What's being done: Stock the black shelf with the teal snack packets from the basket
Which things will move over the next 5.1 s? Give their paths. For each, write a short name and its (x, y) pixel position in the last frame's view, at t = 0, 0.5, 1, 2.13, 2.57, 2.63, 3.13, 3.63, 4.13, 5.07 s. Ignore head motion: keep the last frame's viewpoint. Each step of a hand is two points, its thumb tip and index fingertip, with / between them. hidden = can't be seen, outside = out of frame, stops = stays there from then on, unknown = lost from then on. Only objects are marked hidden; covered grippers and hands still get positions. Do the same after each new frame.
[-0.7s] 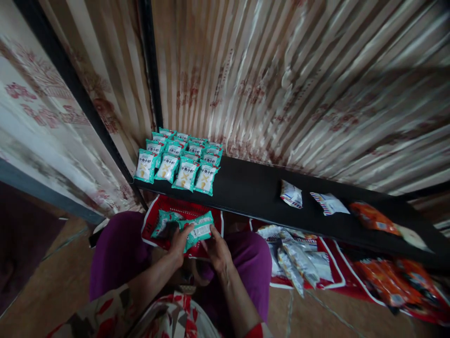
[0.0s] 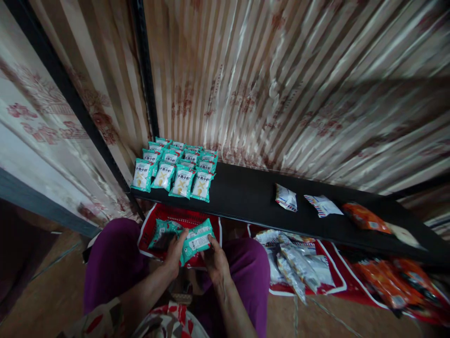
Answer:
teal snack packet: (197, 241) (193, 245) (195, 248) (198, 251) (196, 251) (196, 252) (196, 251) (193, 249) (188, 240) (234, 211)

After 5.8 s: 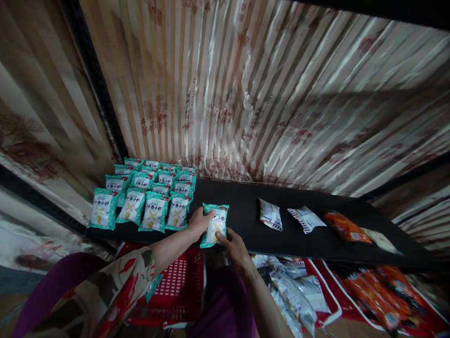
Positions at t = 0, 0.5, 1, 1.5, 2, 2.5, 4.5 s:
teal snack packet: (214, 225) (217, 212) (218, 193) (214, 182) (209, 176) (206, 177) (203, 178)
left hand: (216, 211)/(212, 215) (211, 208)/(209, 207) (212, 202)/(212, 198) (209, 191)/(211, 191) (207, 187)/(209, 187) (207, 187)/(208, 187) unknown
right hand: (216, 232)/(216, 228) (217, 217)/(218, 216) (218, 198)/(225, 196) (214, 185)/(218, 183) (210, 179)/(214, 177) (207, 180)/(210, 177) (213, 209)/(213, 206)

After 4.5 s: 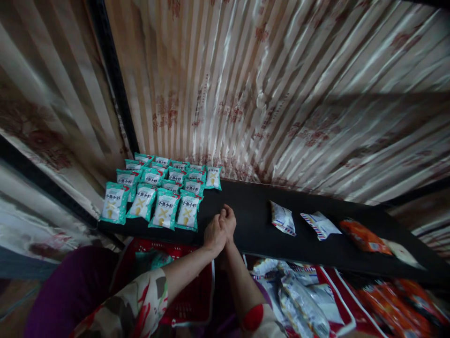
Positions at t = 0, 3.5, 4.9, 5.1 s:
teal snack packet: (157, 261) (154, 294) (164, 297) (165, 290)
right hand: (224, 210)/(223, 207) (162, 284)/(160, 284) (169, 295)/(171, 287) (168, 296)/(173, 284)

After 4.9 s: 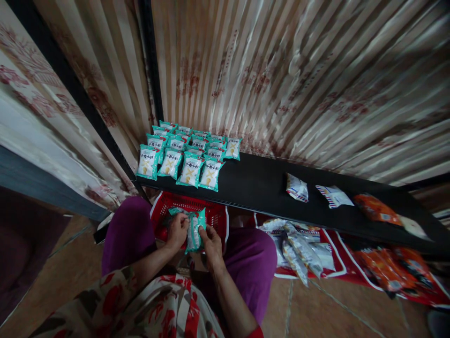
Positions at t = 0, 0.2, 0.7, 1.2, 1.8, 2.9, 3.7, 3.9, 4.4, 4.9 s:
teal snack packet: (195, 231) (196, 227) (191, 229) (189, 230) (189, 228) (204, 223) (223, 214) (230, 210) (242, 195) (244, 180)
left hand: (186, 221)/(188, 220) (189, 220)/(189, 220) (190, 218)/(191, 222) (189, 214)/(191, 218) (187, 210)/(191, 217) (200, 221)/(200, 219) (215, 224)/(214, 214) (220, 220)/(219, 210) (230, 206)/(229, 201) (235, 197)/(235, 186)
right hand: (201, 227)/(200, 225) (199, 229)/(201, 224) (199, 230)/(196, 224) (195, 235)/(189, 230) (198, 234)/(197, 231) (206, 232)/(206, 224) (226, 224)/(224, 217) (234, 218)/(229, 214) (244, 202)/(241, 201) (246, 186)/(243, 186)

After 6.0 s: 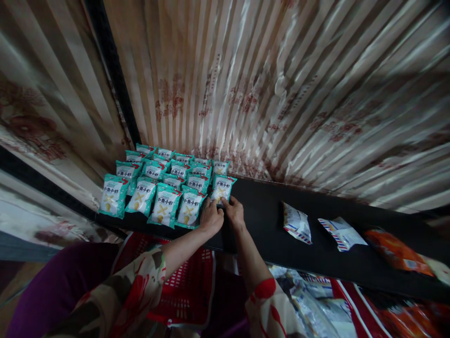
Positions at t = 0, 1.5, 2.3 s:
teal snack packet: (222, 191) (217, 183) (218, 183)

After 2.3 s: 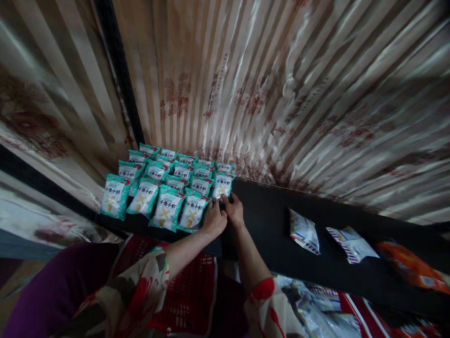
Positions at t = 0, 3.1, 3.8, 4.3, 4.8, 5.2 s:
teal snack packet: hidden (155, 272) (150, 294) (151, 321) (153, 327) (154, 332)
left hand: (222, 212)/(216, 200) (163, 259)/(162, 259) (161, 272)/(161, 272) (160, 284)/(162, 276) (154, 284)/(159, 287) (152, 287)/(159, 287)
right hand: (224, 195)/(227, 192) (145, 309)/(137, 295) (170, 301)/(175, 295) (160, 317)/(162, 297) (161, 320)/(163, 303) (161, 327)/(162, 309)

